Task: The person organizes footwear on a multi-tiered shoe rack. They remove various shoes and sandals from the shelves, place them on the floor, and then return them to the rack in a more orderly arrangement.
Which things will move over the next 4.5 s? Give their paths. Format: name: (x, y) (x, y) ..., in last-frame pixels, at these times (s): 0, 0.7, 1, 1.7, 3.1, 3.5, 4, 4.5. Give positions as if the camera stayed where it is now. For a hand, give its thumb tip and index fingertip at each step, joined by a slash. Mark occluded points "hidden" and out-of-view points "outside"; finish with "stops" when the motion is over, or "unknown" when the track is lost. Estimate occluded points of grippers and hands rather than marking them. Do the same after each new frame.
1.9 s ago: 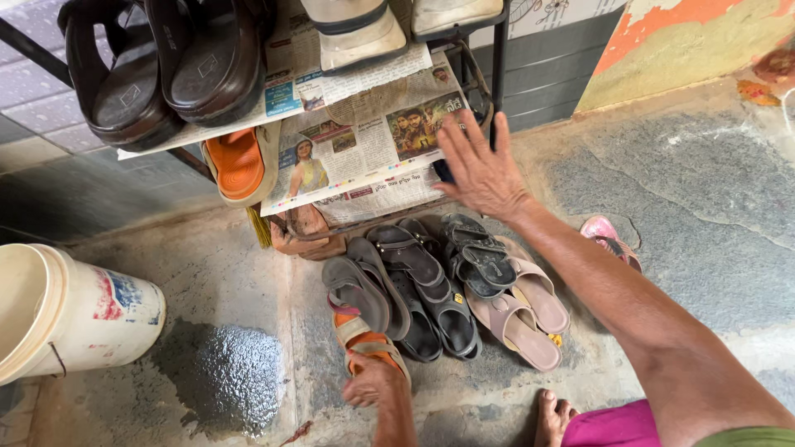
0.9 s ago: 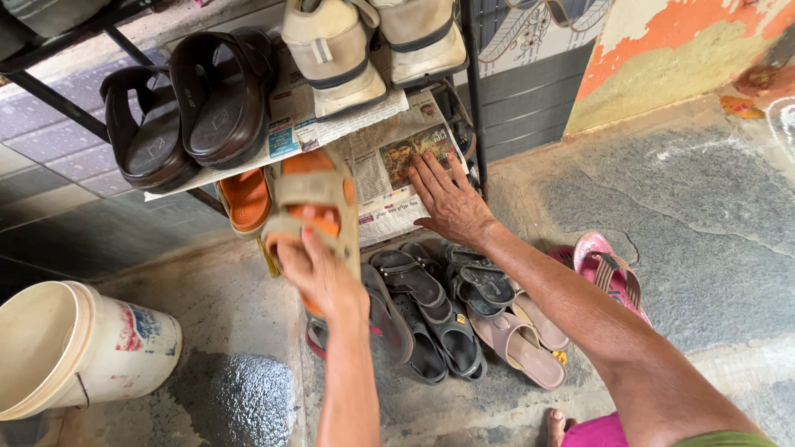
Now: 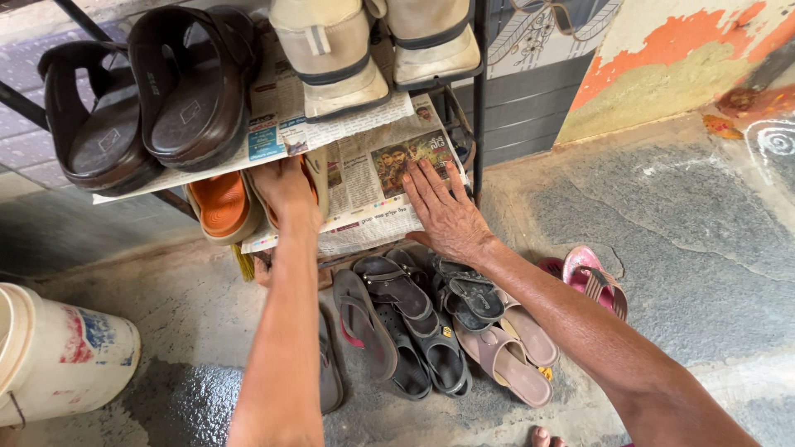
orange and beige sandal: (288, 189) (247, 211) (216, 228) (216, 228) hidden hidden hidden hidden
left hand: (292, 149)/(259, 132) (307, 164)/(293, 115) (303, 172)/(297, 117) (281, 183)/(276, 130) (272, 180)/(279, 127) (268, 179)/(277, 128) (266, 187)/(269, 128) (269, 182)/(265, 133)
right hand: (409, 239)/(408, 176) (412, 240)/(411, 180) (376, 305)/(362, 263) (387, 344)/(405, 333) (303, 248)/(308, 238) (305, 243)/(310, 236) (317, 288)/(309, 288) (330, 378)/(359, 351)

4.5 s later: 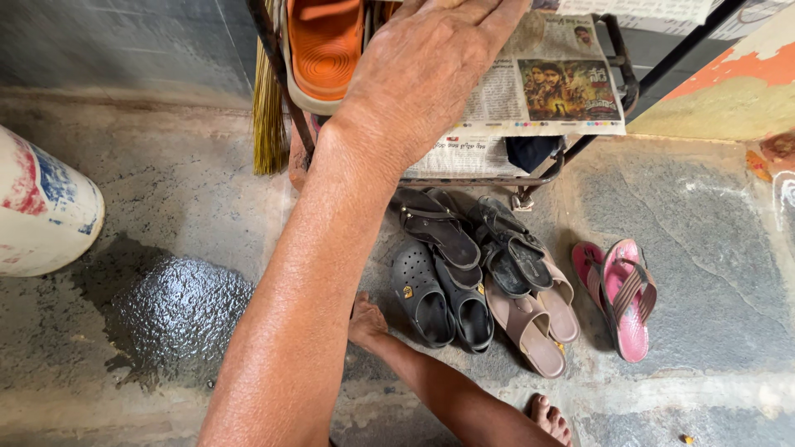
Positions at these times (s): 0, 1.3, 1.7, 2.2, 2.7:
left hand: (457, 56)/outside (441, 51)/outside (439, 55)/outside (446, 54)/outside (442, 44)/outside
right hand: (333, 319)/(364, 299) (358, 172)/(362, 181) (344, 151)/(352, 142) (370, 164)/(368, 163) (457, 245)/(477, 247)

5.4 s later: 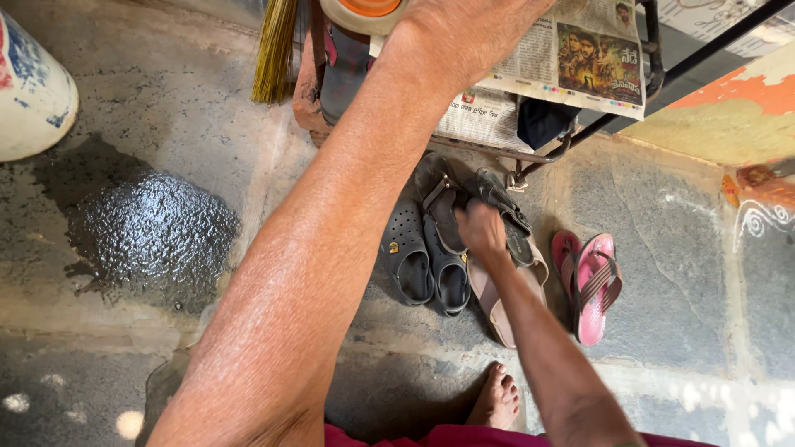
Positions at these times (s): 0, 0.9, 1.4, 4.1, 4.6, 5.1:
dark brown thin-strap sandal: (440, 196) (444, 212) (407, 278) hidden hidden hidden
right hand: (454, 208)/(466, 219) (436, 231)/(460, 237) (418, 273)/(412, 271) (389, 102)/(405, 91) (508, 184)/(514, 182) (498, 238)/(520, 253)

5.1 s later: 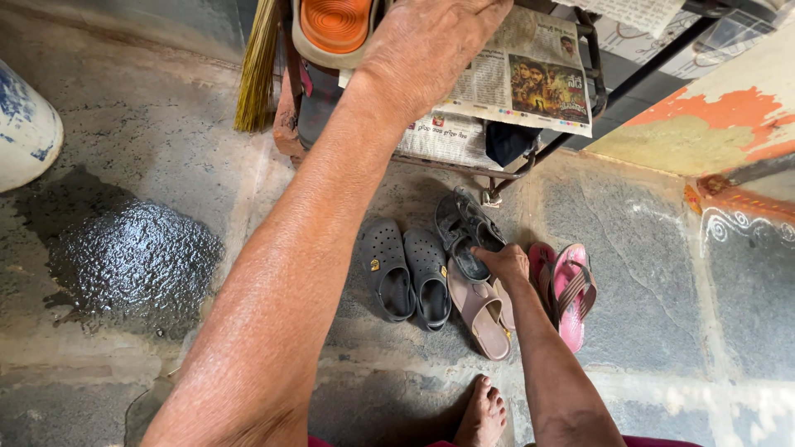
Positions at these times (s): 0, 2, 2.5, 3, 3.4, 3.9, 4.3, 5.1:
black chunky strap sandal: (482, 232) (433, 136) (434, 148) stops
black chunky strap sandal: (460, 240) (460, 240) (460, 240) (462, 225) (441, 230) (467, 186) (461, 125) (440, 122)
right hand: (474, 251)/(495, 264) (403, 152)/(457, 139) (460, 250)/(497, 238) (450, 262)/(487, 250) (449, 264)/(479, 241) (469, 234)/(470, 225) (433, 126)/(472, 138) (416, 111)/(463, 104)

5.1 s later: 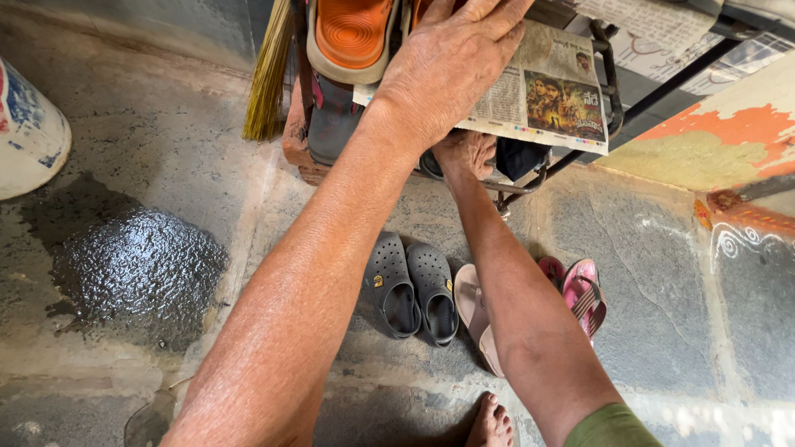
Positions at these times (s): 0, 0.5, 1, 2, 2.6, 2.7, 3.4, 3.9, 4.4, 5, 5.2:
dark grey clog: (432, 293) (432, 293) (444, 293) (571, 183) (550, 162) (550, 161) (556, 160) stops
dark grey clog: (393, 286) (393, 286) (393, 286) (393, 286) (393, 286) (393, 286) (393, 286) (393, 286) (396, 296) (493, 237) (504, 198)
left hand: (464, 63)/(515, 17) (481, 64)/(518, 24) (487, 65)/(527, 28) (482, 62)/(521, 23) (483, 68)/(511, 34) (484, 67)/(509, 36) (483, 67)/(508, 38) (479, 72)/(511, 42) (483, 74)/(514, 46) (467, 59)/(499, 35) (472, 60)/(501, 32)
right hand: (430, 124)/(479, 116) (470, 246)/(478, 246) (449, 356)/(452, 339) (560, 230)/(569, 212) (535, 185)/(543, 170) (537, 184)/(545, 166) (540, 186)/(558, 146) (427, 300)/(446, 296) (402, 326)/(420, 316) (511, 277)/(523, 269) (523, 231)/(534, 224)

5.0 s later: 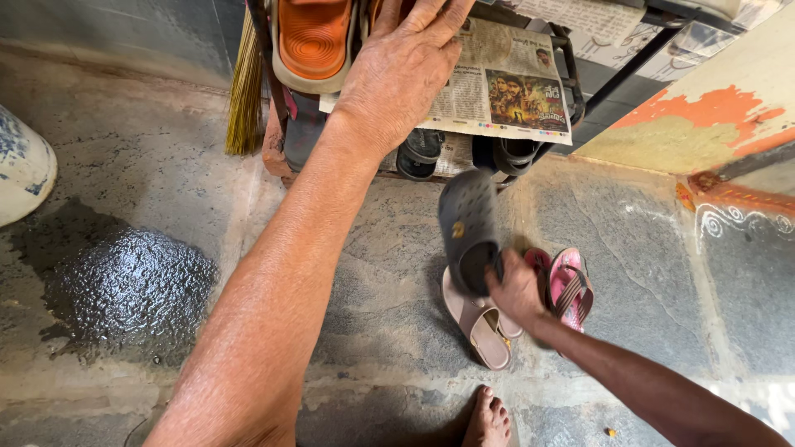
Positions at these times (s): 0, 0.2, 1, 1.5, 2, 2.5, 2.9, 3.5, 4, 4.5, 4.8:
dark grey clog: (470, 232) (477, 194) (475, 161) (465, 157) (475, 154) (486, 159) (525, 177) stops
beige thong sandal: (476, 320) (476, 320) (476, 320) (476, 320) (476, 320) (476, 320) (476, 320) (476, 330) (466, 351) (535, 179) (498, 123)
left hand: (419, 64)/(445, 40) (423, 65)/(446, 38) (431, 69)/(446, 44) (433, 73)/(446, 48) (429, 72)/(441, 55) (445, 66)/outside (448, 51)/outside (451, 67)/(485, 12) (464, 44)/outside (475, 52)/outside (485, 57)/outside
right hand: (489, 269)/(500, 260) (496, 224)/(507, 217) (504, 170)/(503, 170) (480, 160)/(490, 162) (467, 179)/(477, 148) (476, 213)/(478, 171) (538, 293)/(533, 282) (490, 332)/(493, 331) (478, 344)/(484, 342) (577, 167)/(577, 182) (543, 79)/(540, 95)

